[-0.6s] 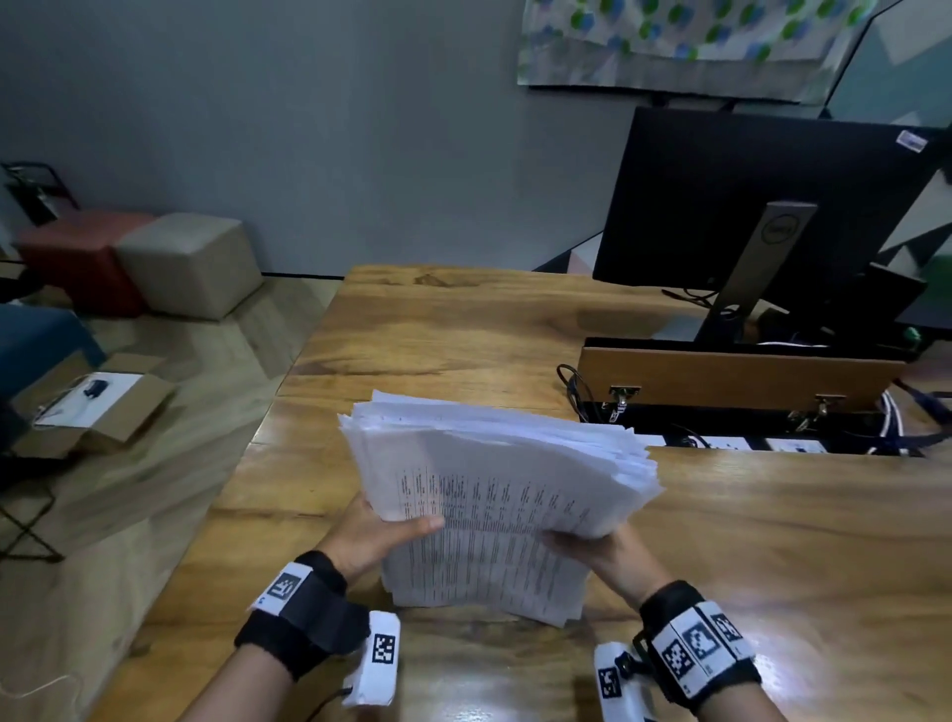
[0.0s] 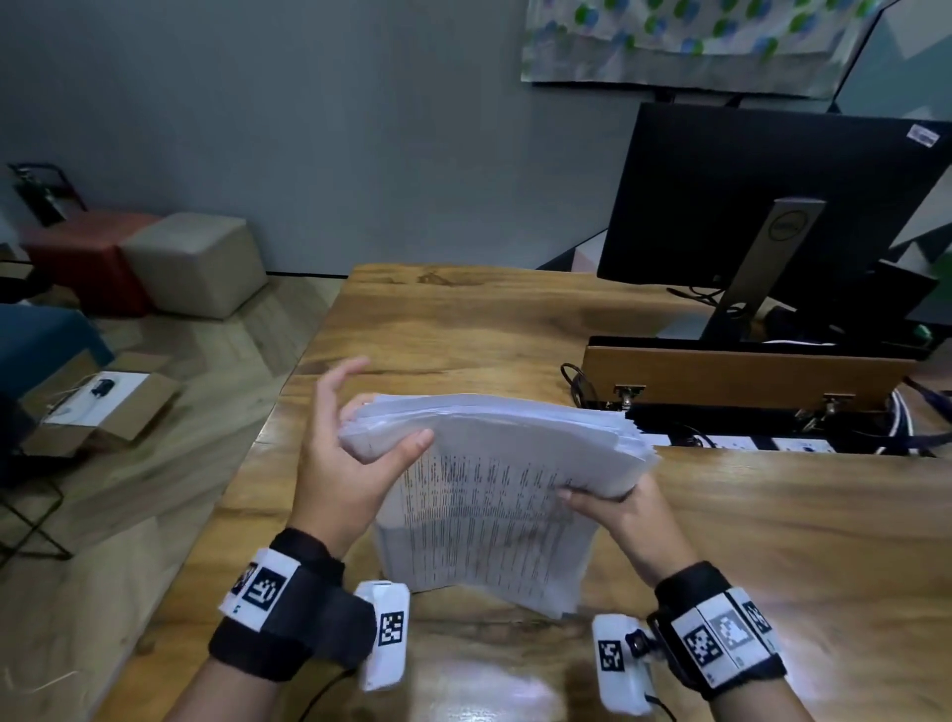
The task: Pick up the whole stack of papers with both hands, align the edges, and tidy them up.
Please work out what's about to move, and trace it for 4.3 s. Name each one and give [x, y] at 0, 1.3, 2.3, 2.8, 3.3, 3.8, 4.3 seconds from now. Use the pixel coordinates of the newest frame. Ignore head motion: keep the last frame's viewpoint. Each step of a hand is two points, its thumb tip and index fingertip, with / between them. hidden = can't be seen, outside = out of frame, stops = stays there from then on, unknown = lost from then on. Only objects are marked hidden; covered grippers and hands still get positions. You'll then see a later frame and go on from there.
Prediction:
stack of printed white papers: [491, 499] [492, 491] [491, 501] [499, 483] [506, 484] [499, 519] [494, 521]
left hand: [435, 437]/[372, 362] [424, 415]/[413, 411] [441, 492]/[432, 446] [462, 501]/[448, 459] [459, 508]/[452, 476] [444, 565]/[434, 550] [428, 586]/[420, 589]
right hand: [557, 498]/[568, 451] [578, 431]/[576, 400] [544, 506]/[552, 450] [541, 501]/[549, 460] [551, 521]/[553, 490] [550, 585]/[546, 582] [557, 646]/[576, 634]

